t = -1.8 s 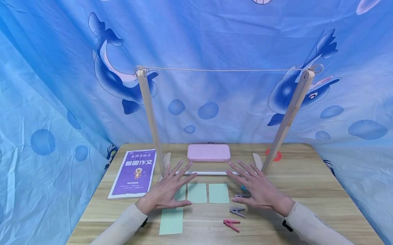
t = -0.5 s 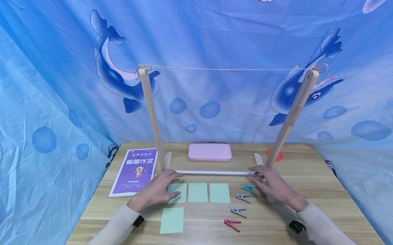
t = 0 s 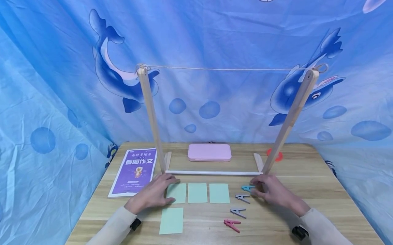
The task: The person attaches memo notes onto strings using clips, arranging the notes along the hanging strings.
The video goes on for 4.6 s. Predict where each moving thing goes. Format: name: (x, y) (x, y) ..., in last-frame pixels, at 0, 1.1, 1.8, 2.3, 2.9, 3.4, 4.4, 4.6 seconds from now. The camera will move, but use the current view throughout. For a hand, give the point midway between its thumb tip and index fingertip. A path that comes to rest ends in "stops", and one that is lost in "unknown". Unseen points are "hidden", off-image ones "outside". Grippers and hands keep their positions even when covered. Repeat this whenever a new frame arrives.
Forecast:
light green memo note: (177, 193) (176, 193) (175, 193) (177, 188) (182, 177) (183, 166) (176, 138) (174, 132)
turquoise plastic clothespin: (248, 189) (247, 189) (246, 186) (243, 184) (236, 176) (226, 165) (203, 133) (200, 124)
left hand: (173, 192) (174, 193) (172, 188) (170, 185) (170, 177) (169, 168) (162, 144) (159, 138)
right hand: (249, 190) (249, 193) (246, 190) (242, 188) (235, 177) (225, 165) (202, 133) (196, 125)

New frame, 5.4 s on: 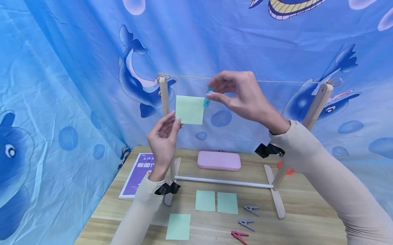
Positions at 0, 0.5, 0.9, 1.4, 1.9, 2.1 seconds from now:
light green memo note: (190, 110) (187, 98) (188, 95) stops
turquoise plastic clothespin: (208, 99) (199, 79) (197, 68) (190, 70) (187, 76) (187, 76)
left hand: (173, 117) (170, 105) (171, 102) (170, 100) stops
right hand: (205, 92) (196, 66) (192, 53) (184, 56) (181, 64) (181, 65)

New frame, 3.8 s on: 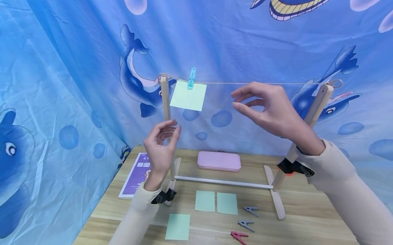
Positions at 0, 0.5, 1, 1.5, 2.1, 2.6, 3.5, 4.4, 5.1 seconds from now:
light green memo note: (205, 201) (205, 201) (205, 201) (205, 201) (205, 201) (207, 199) (204, 198) (204, 197) (209, 185)
grey plastic clothespin: (251, 210) (251, 210) (251, 210) (251, 210) (251, 210) (251, 207) (250, 207) (250, 203) (247, 195)
left hand: (173, 125) (186, 150) (194, 176) (199, 196) (201, 201) (202, 201) (200, 202) (194, 195) (198, 185)
right hand: (231, 102) (246, 129) (253, 159) (256, 189) (253, 209) (252, 213) (251, 213) (249, 206) (247, 196)

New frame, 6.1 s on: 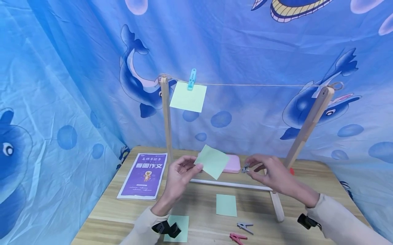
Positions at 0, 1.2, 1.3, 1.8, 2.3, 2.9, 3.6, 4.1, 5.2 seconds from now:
light green memo note: (212, 162) (210, 112) (210, 112) (211, 111) (211, 106) (213, 104) (210, 99) stops
grey plastic clothespin: (246, 169) (251, 115) (250, 113) (244, 106) (234, 84) (220, 69) (215, 73) (213, 80) (213, 83)
left hand: (197, 164) (196, 122) (196, 120) (195, 120) (196, 117) (196, 115) stops
right hand: (243, 170) (252, 116) (251, 114) (244, 106) (232, 77) (218, 61) (210, 62) (208, 69) (208, 74)

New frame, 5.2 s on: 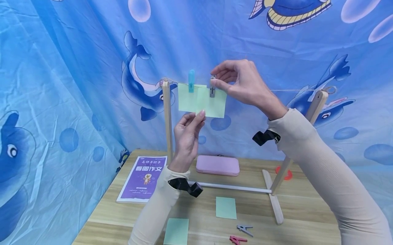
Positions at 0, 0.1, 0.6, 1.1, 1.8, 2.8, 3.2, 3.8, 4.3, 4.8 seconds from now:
left hand: (196, 114) (196, 114) (196, 118) (194, 125) (189, 152) (186, 205) (180, 222) (177, 226) (176, 228) (175, 230)
right hand: (208, 78) (208, 78) (210, 77) (222, 79) (246, 129) (254, 193) (252, 213) (248, 229) (247, 233) (247, 233)

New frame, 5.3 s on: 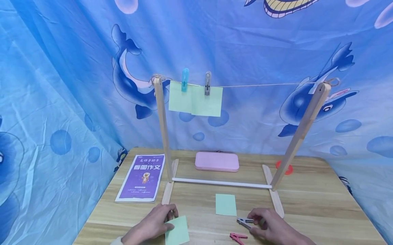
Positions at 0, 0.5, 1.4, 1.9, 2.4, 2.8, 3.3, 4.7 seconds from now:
light green memo note: (177, 231) (179, 229) (197, 199) (203, 186) (208, 173) (215, 164) (222, 147) (233, 110)
grey plastic clothespin: (245, 223) (245, 217) (248, 188) (246, 173) (241, 156) (240, 143) (242, 121) (242, 81)
left hand: (171, 227) (172, 226) (186, 203) (190, 190) (196, 179) (203, 172) (210, 157) (218, 125)
right hand: (246, 230) (245, 220) (246, 190) (244, 175) (240, 156) (241, 144) (245, 119) (242, 67)

